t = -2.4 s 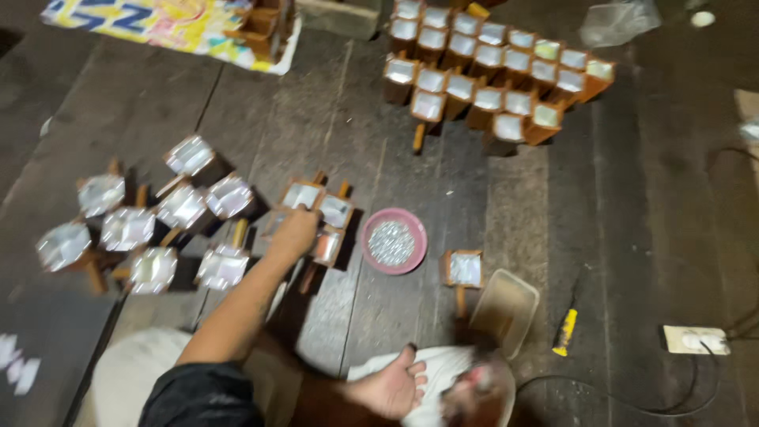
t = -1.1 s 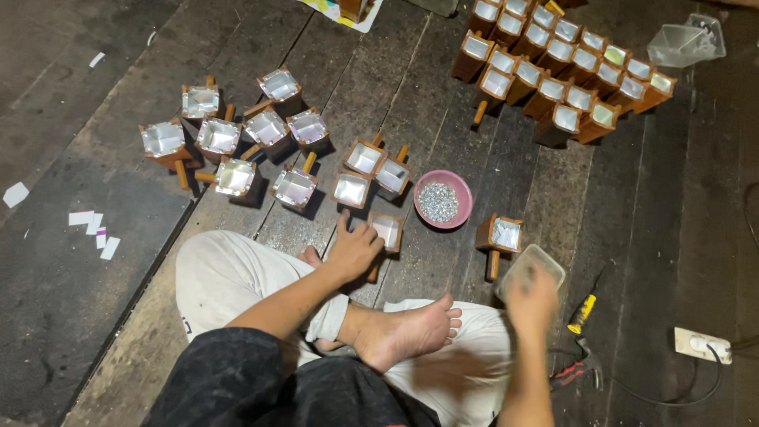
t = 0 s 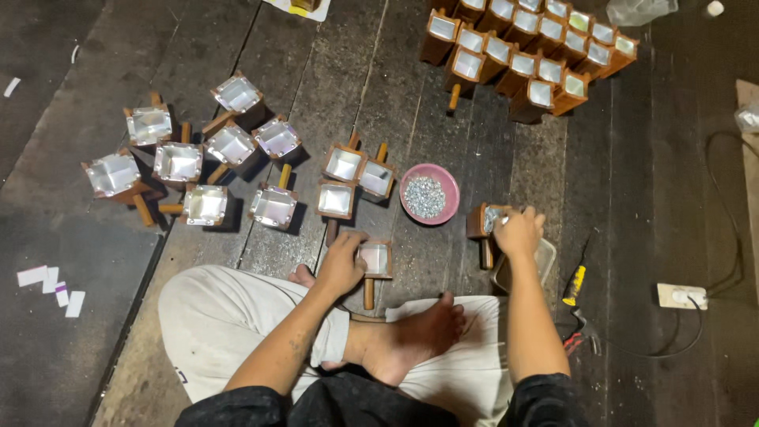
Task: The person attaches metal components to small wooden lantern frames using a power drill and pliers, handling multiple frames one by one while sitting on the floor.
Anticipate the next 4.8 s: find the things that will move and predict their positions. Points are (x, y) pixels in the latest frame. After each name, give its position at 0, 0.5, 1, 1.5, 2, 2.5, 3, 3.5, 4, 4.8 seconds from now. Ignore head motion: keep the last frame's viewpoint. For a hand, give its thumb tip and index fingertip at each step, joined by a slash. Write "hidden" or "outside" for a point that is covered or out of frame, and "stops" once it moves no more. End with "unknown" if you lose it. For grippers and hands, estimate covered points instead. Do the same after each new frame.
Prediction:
small metal strip: hidden (500, 219) (395, 242) (372, 252) stops
left hand: (361, 260)/(368, 236) (363, 257)/(365, 236) (362, 260)/(364, 240) (366, 252)/(369, 251) (364, 249)/(368, 240) (370, 252)/(378, 237) (372, 253)/(373, 244) (371, 252)/(371, 245) (370, 251)/(371, 242) (377, 247)/(377, 236)
right hand: (499, 220)/(506, 215) (499, 218)/(500, 218) (401, 245)/(397, 241) (378, 254)/(378, 252) (380, 253)/(382, 247) (375, 251)/(377, 246) (380, 253)/(380, 246) (382, 252)/(381, 248) (384, 245)/(381, 243) (525, 333)/(535, 331)

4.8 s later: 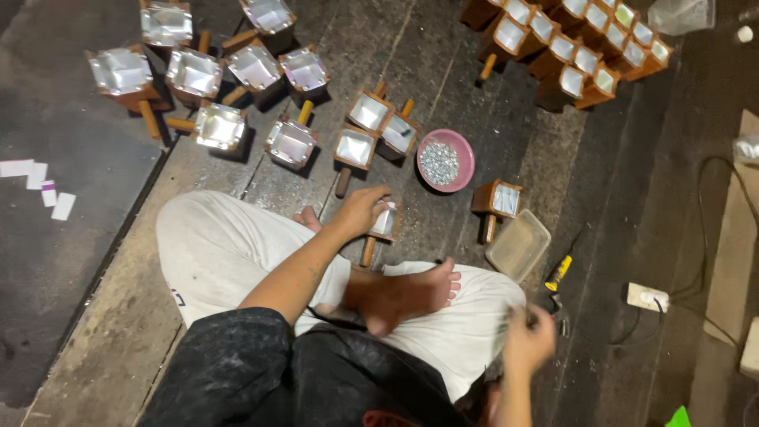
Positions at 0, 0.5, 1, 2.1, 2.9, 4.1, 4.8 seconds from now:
red power drill: hidden hidden (565, 417) (459, 216) (448, 213) (430, 206) (568, 311)

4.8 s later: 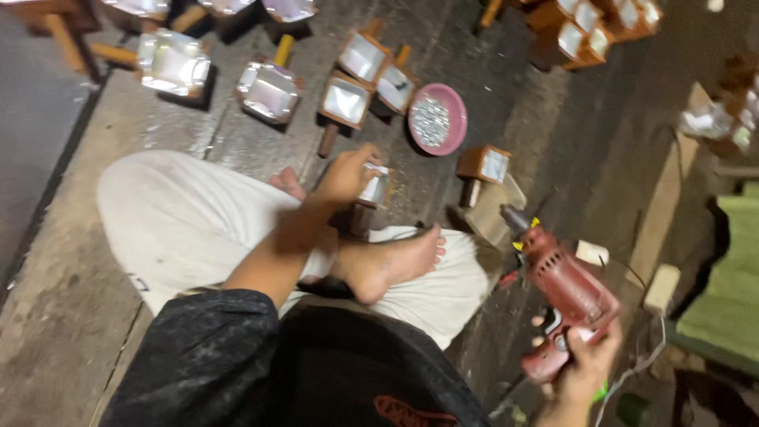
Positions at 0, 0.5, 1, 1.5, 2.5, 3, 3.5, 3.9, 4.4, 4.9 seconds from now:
red power drill: (566, 291) (499, 338) (461, 365) hidden hidden hidden hidden hidden hidden hidden
small claw hammer with red and black handle: (510, 278) (510, 278) (510, 278) (510, 278) (510, 278) (510, 278) (510, 278) (510, 278) (534, 272) (516, 278)
left hand: (378, 172)/(378, 160) (378, 172)/(375, 157) (378, 173)/(375, 160) (382, 175)/(376, 165) (381, 173)/(373, 165) (382, 174)/(373, 166) (382, 175)/(372, 166) (383, 177)/(372, 172) (380, 177)/(364, 171) (375, 174)/(365, 168)

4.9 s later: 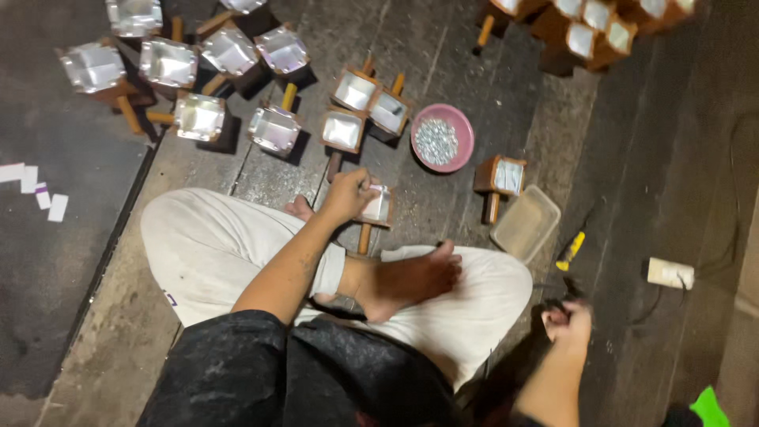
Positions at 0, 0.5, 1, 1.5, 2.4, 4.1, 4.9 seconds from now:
red power drill: hidden hidden hidden hidden hidden (530, 424) (457, 203)
small claw hammer with red and black handle: (565, 304) (461, 239) (416, 211) (406, 212) (401, 216) (430, 220) (430, 220)
left hand: (378, 195)/(365, 190) (381, 196)/(370, 190) (384, 195)/(370, 189) (386, 194)/(376, 191) (383, 195)/(376, 194) (373, 193)/(378, 176) (379, 197)/(377, 180)
right hand: (564, 300)/(569, 300) (449, 256)/(470, 227) (416, 229)/(425, 210) (410, 225)/(417, 207) (406, 232)/(408, 211) (539, 394)/(544, 394) (488, 244)/(518, 196)

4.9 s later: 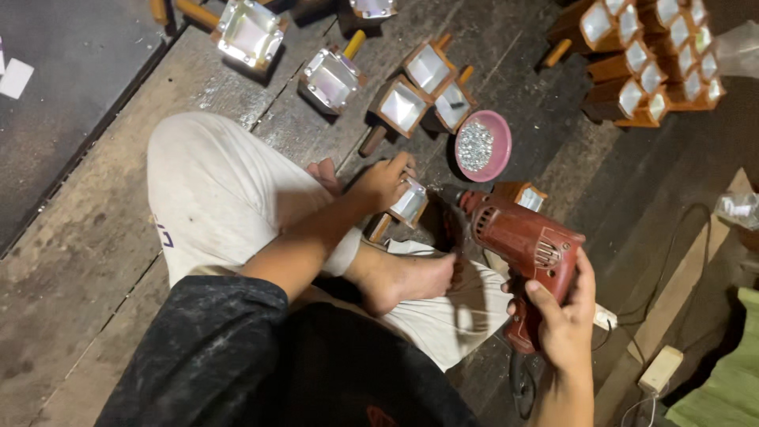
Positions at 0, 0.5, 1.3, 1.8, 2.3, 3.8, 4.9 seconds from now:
red power drill: (522, 240) (491, 219) (485, 217) (480, 213) (477, 211) (457, 413) hidden
right hand: (532, 285)/(571, 247) (508, 263)/(544, 222) (499, 261)/(538, 220) (488, 247)/(530, 206) (496, 254)/(531, 212) unknown

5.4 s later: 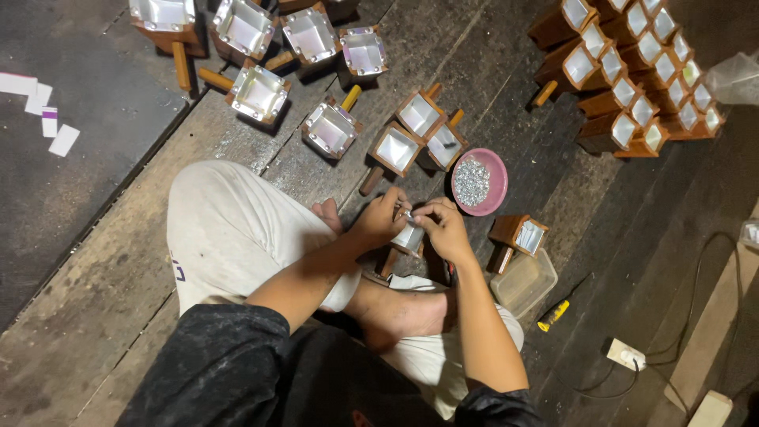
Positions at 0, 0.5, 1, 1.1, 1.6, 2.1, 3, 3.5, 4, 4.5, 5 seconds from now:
small claw hammer with red and black handle: (449, 269) hidden hidden hidden (445, 245) (448, 270) (425, 247) (480, 266) (461, 256) (463, 263) (463, 263)
small metal strip: (410, 217) (409, 217) (407, 218) (408, 217) (414, 219) (414, 217) (413, 217) (413, 217) (388, 227) stops
left hand: (407, 217)/(404, 199) (407, 216)/(402, 201) (408, 217)/(401, 202) (408, 218)/(402, 202) (406, 216)/(403, 202) (408, 215)/(400, 205) (407, 209)/(399, 213) (407, 222)/(404, 212) (388, 233)/(390, 220) (390, 237)/(392, 220) (388, 240)/(391, 213)
right hand: (415, 219)/(415, 214) (409, 216)/(411, 211) (408, 215)/(419, 208) (409, 215)/(418, 210) (444, 251)/(448, 245) (426, 279)/(457, 258) (410, 255)/(424, 235) (460, 276)/(488, 251) (454, 258)/(460, 240) (529, 239)/(533, 234) (522, 217)/(523, 224)

